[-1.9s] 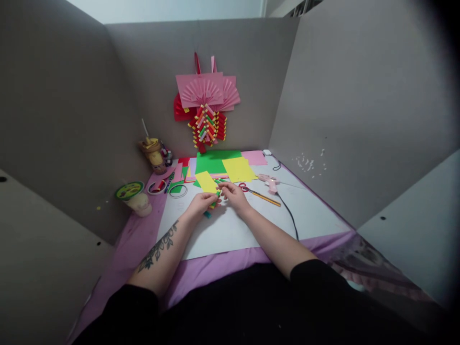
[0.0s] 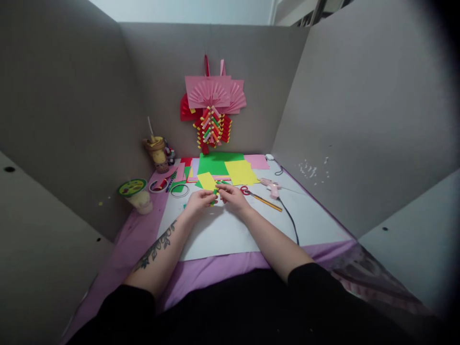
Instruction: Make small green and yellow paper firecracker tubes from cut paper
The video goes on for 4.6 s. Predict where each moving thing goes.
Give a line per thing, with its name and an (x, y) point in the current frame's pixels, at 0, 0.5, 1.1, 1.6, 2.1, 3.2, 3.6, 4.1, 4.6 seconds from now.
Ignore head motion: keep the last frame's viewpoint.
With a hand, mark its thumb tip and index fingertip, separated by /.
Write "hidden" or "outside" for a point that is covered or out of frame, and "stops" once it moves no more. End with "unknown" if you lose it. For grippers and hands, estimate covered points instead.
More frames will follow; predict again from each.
green paper tube with yellow ends: (216, 193) (217, 196) (215, 192) (217, 194) (217, 196) (201, 189) (207, 193) (209, 193) (210, 191)
green paper tube with yellow ends: (221, 185) (221, 185) hidden hidden hidden (219, 184) (212, 192) (213, 192) (223, 180)
left hand: (218, 196)/(215, 195) (218, 200)/(218, 198) (218, 197)/(215, 196) (217, 199)/(216, 197) (215, 200)/(216, 198) (205, 186)/(204, 188) (209, 188)/(208, 191) (212, 190)/(210, 193) (213, 191)/(210, 191)
right hand: (218, 192)/(215, 187) (218, 193)/(218, 191) (222, 189)/(221, 187) (219, 196)/(220, 193) (218, 197)/(222, 196) (221, 188)/(213, 173) (214, 201)/(211, 174) (214, 203)/(214, 175) (227, 189)/(219, 175)

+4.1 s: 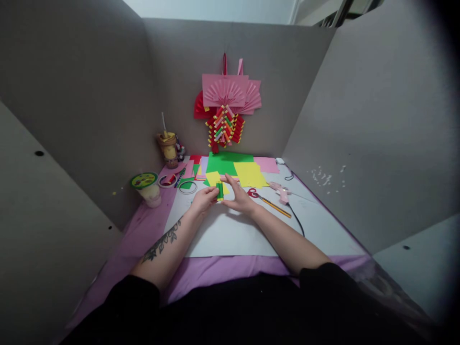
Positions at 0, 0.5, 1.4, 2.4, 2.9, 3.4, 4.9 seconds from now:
green paper tube with yellow ends: (222, 191) (232, 180) (230, 185) stops
right hand: (222, 202)/(225, 174) (235, 189)/(228, 174) (228, 195)/(230, 193) (232, 193)/(234, 190) (232, 192)/(234, 190) (232, 194)/(231, 195) (229, 196)/(234, 187)

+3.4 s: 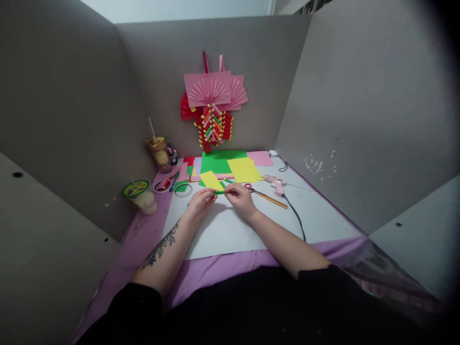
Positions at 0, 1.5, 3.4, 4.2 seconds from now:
pink hot glue gun: (277, 184) (277, 184) (276, 175) (237, 198)
right hand: (225, 193)/(225, 193) (224, 195)/(228, 185) (269, 184)/(271, 179) (233, 208)/(233, 207)

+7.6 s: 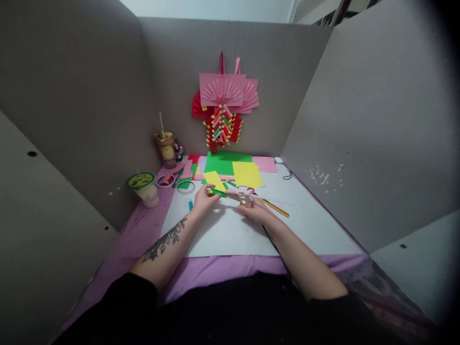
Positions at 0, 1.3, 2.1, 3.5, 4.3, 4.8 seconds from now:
green paper tube with yellow ends: (218, 193) (215, 190) (220, 192) (225, 196) stops
pink hot glue gun: (242, 197) (269, 180) (295, 190) (298, 193) stops
left hand: (220, 196)/(215, 187) (220, 192)/(213, 185) (223, 194)/(217, 186) (229, 198)/(223, 191) (230, 198)/(226, 195) (230, 199)/(226, 195)
right hand: (239, 208)/(230, 194) (267, 186)/(267, 184) (276, 197)/(278, 187) (232, 201)/(233, 199) (232, 201)/(231, 199) (232, 201)/(229, 198)

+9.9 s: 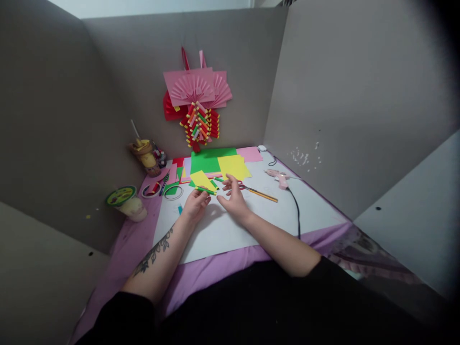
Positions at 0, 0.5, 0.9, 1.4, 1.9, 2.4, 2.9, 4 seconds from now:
right hand: (219, 196)/(225, 176) (226, 188)/(225, 184) (225, 186)/(226, 193) (219, 195)/(225, 195) (219, 192)/(220, 193) (224, 190)/(224, 192) (215, 196)/(217, 193) (217, 196)/(219, 194)

